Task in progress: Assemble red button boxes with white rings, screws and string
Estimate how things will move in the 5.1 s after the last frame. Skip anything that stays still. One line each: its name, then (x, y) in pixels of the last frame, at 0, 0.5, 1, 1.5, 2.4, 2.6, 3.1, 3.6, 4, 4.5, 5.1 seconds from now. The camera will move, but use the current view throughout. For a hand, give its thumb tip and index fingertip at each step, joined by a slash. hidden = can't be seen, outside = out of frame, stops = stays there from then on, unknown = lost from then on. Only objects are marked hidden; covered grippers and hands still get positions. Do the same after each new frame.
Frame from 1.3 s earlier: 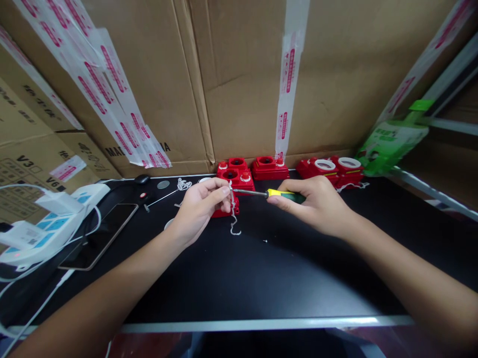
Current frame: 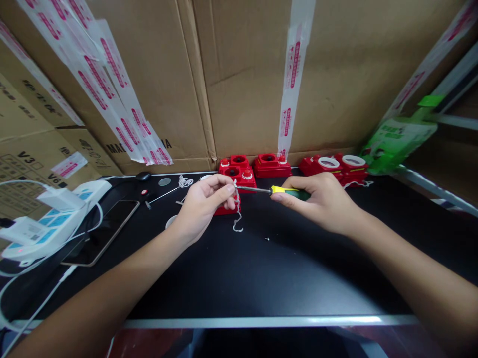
green and yellow screwdriver: (278, 190) (276, 190) (281, 185) (295, 180) (282, 197) (281, 197) (281, 197) (278, 198) (275, 200) (277, 203) (277, 205)
white string: (238, 209) (240, 209) (243, 207) (258, 205) (253, 213) (253, 213) (253, 213) (253, 214) (251, 218) stops
left hand: (239, 186)/(234, 188) (238, 188)/(232, 189) (224, 181)/(225, 176) (228, 211)/(228, 184) (225, 211)/(220, 182) (226, 212)/(221, 182) (226, 211)/(221, 182) (226, 212)/(221, 182) (224, 211)/(221, 181) (226, 214)/(225, 184) (226, 215)/(226, 186)
right hand: (270, 197)/(284, 204) (268, 199)/(279, 198) (274, 192)/(281, 195) (288, 187)/(299, 190) (277, 206)/(285, 206) (276, 207)/(285, 205) (276, 205)/(284, 203) (274, 208)/(281, 205) (276, 209)/(275, 201) (276, 216)/(281, 202) (275, 214)/(277, 206)

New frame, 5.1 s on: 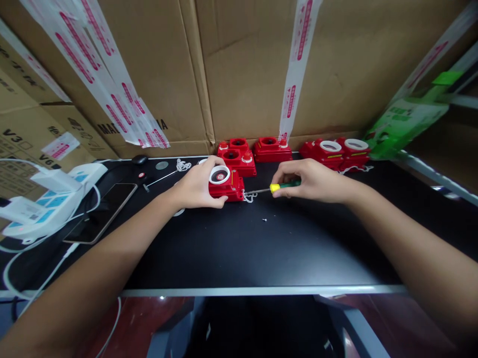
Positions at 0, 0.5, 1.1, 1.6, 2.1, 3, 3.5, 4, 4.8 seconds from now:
red button box with white ring: (226, 184) (226, 184) (227, 185) (228, 186) (227, 184) (230, 187) (230, 187) (230, 189) (216, 165)
white string: (249, 197) (249, 197) (249, 197) (249, 197) (249, 197) (249, 197) (249, 197) (249, 197) (246, 181)
left hand: (225, 197)/(225, 169) (226, 198)/(226, 170) (225, 199)/(226, 171) (226, 199)/(228, 171) (226, 198)/(227, 170) (227, 199)/(229, 171) (228, 200)/(229, 171) (228, 201)/(230, 172) (223, 178)/(217, 142)
right hand: (273, 196)/(276, 189) (273, 198)/(274, 190) (271, 197)/(272, 195) (271, 200)/(272, 197) (270, 202)/(270, 198) (274, 203)/(275, 198) (272, 201)/(274, 199) (271, 202)/(269, 205) (276, 194)/(277, 192)

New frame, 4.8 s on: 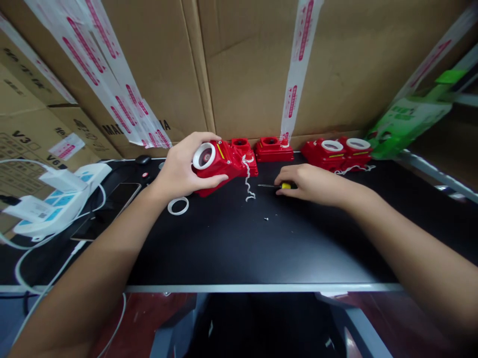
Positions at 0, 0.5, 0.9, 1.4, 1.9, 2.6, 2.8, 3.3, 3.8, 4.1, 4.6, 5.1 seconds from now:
red button box with white ring: (219, 165) (220, 163) (195, 148) (212, 187) (213, 206) stops
white string: (248, 181) (251, 176) (245, 162) (272, 164) (278, 173) (279, 168) (279, 170) (276, 175) (271, 195) (268, 196) (269, 198) (259, 191)
small metal T-shaped hammer: (162, 179) (162, 179) (162, 179) (162, 179) (162, 179) (162, 179) (162, 179) (174, 172) (194, 159) (224, 170) (221, 170) (214, 172)
left hand: (225, 177)/(219, 142) (228, 176)/(218, 139) (206, 155)/(194, 124) (222, 192)/(227, 163) (230, 206)/(224, 189) (180, 140)/(179, 134) (166, 157)/(170, 156) (173, 176)/(171, 175) (201, 145)/(200, 139) (231, 162)/(230, 152) (224, 158)/(222, 153) (229, 164)/(223, 159)
right hand: (278, 193)/(278, 191) (249, 191)/(246, 191) (260, 182)/(263, 192) (297, 150)/(310, 163) (311, 133)/(329, 158) (307, 141)/(308, 132) (304, 139)/(308, 131) (300, 138)/(301, 130) (278, 158)/(275, 155) (276, 160)/(273, 164) (270, 171)/(265, 172) (252, 151)/(246, 150)

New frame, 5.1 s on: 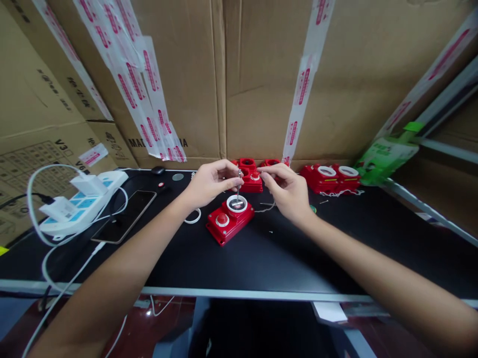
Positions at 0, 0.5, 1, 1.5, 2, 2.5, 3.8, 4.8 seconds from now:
white string: (269, 207) (270, 206) (267, 211) (268, 212) (270, 211) (265, 212) (263, 213) (259, 206)
small metal T-shaped hammer: (238, 190) (237, 190) (236, 192) (240, 194) (238, 197) (247, 216) (249, 217) (250, 226)
left hand: (245, 183)/(239, 178) (239, 179)/(235, 173) (241, 182)/(234, 176) (243, 186)/(238, 181) (239, 184)/(235, 178) (257, 207)/(254, 194) (255, 207)/(255, 195) (259, 203)/(250, 206)
right hand: (263, 174)/(257, 172) (263, 185)/(263, 184) (261, 189)/(266, 188) (261, 189)/(266, 189) (264, 191)/(266, 190) (263, 198)/(268, 199) (258, 202)/(260, 197) (258, 204)/(255, 204)

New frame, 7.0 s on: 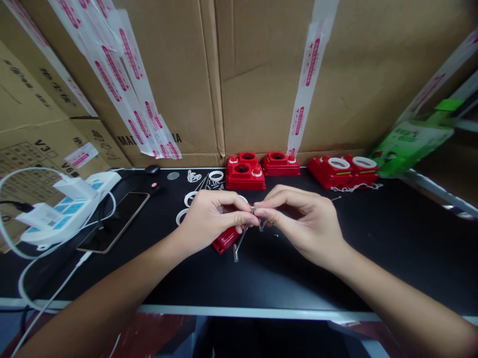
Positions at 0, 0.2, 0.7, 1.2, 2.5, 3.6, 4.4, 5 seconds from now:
red button box with white ring: (228, 233) (228, 233) (228, 233) (228, 233) (227, 225) (207, 205) stops
white string: (261, 221) (261, 225) (259, 227) (255, 229) (250, 207) (242, 229) (263, 204) (251, 205)
small metal T-shaped hammer: (241, 239) (240, 237) (245, 231) (244, 241) (274, 226) hidden (252, 233) (245, 212)
left hand: (265, 225)/(253, 222) (262, 224)/(254, 227) (254, 214)/(254, 211) (245, 217)/(248, 221) (241, 195)/(238, 197) (242, 193)/(237, 196) (262, 213)/(259, 223) (251, 197)/(255, 196)
right hand: (256, 213)/(257, 216) (253, 217)/(254, 217) (253, 222)/(256, 220) (249, 229)/(254, 227) (259, 199)/(254, 204) (248, 247)/(250, 248) (265, 193)/(267, 195) (252, 211)/(252, 215)

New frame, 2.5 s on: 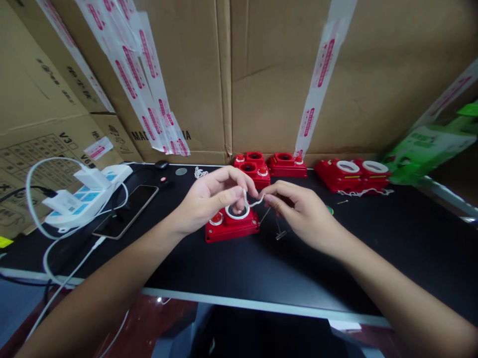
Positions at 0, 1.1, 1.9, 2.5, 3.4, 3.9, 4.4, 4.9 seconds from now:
red button box with white ring: (232, 219) (213, 199) stops
white string: (255, 203) (246, 224) (268, 200) (256, 201) (264, 198) (264, 202) (266, 209) (264, 211)
small metal T-shaped hammer: (278, 223) hidden (255, 228) (250, 207) (254, 212) (254, 216) (256, 223) (252, 225)
left hand: (247, 190)/(244, 192) (248, 188)/(242, 192) (267, 210)/(263, 219) (257, 193)/(260, 193) (264, 208)/(268, 199) (267, 214)/(263, 204) (264, 222)/(268, 216) (260, 218)/(262, 224)
right hand: (264, 196)/(259, 201) (250, 242)/(253, 243) (271, 189)/(272, 192) (257, 207)/(257, 211) (263, 203)/(263, 199) (266, 199)/(274, 197) (272, 201)/(269, 206) (262, 201)/(262, 207)

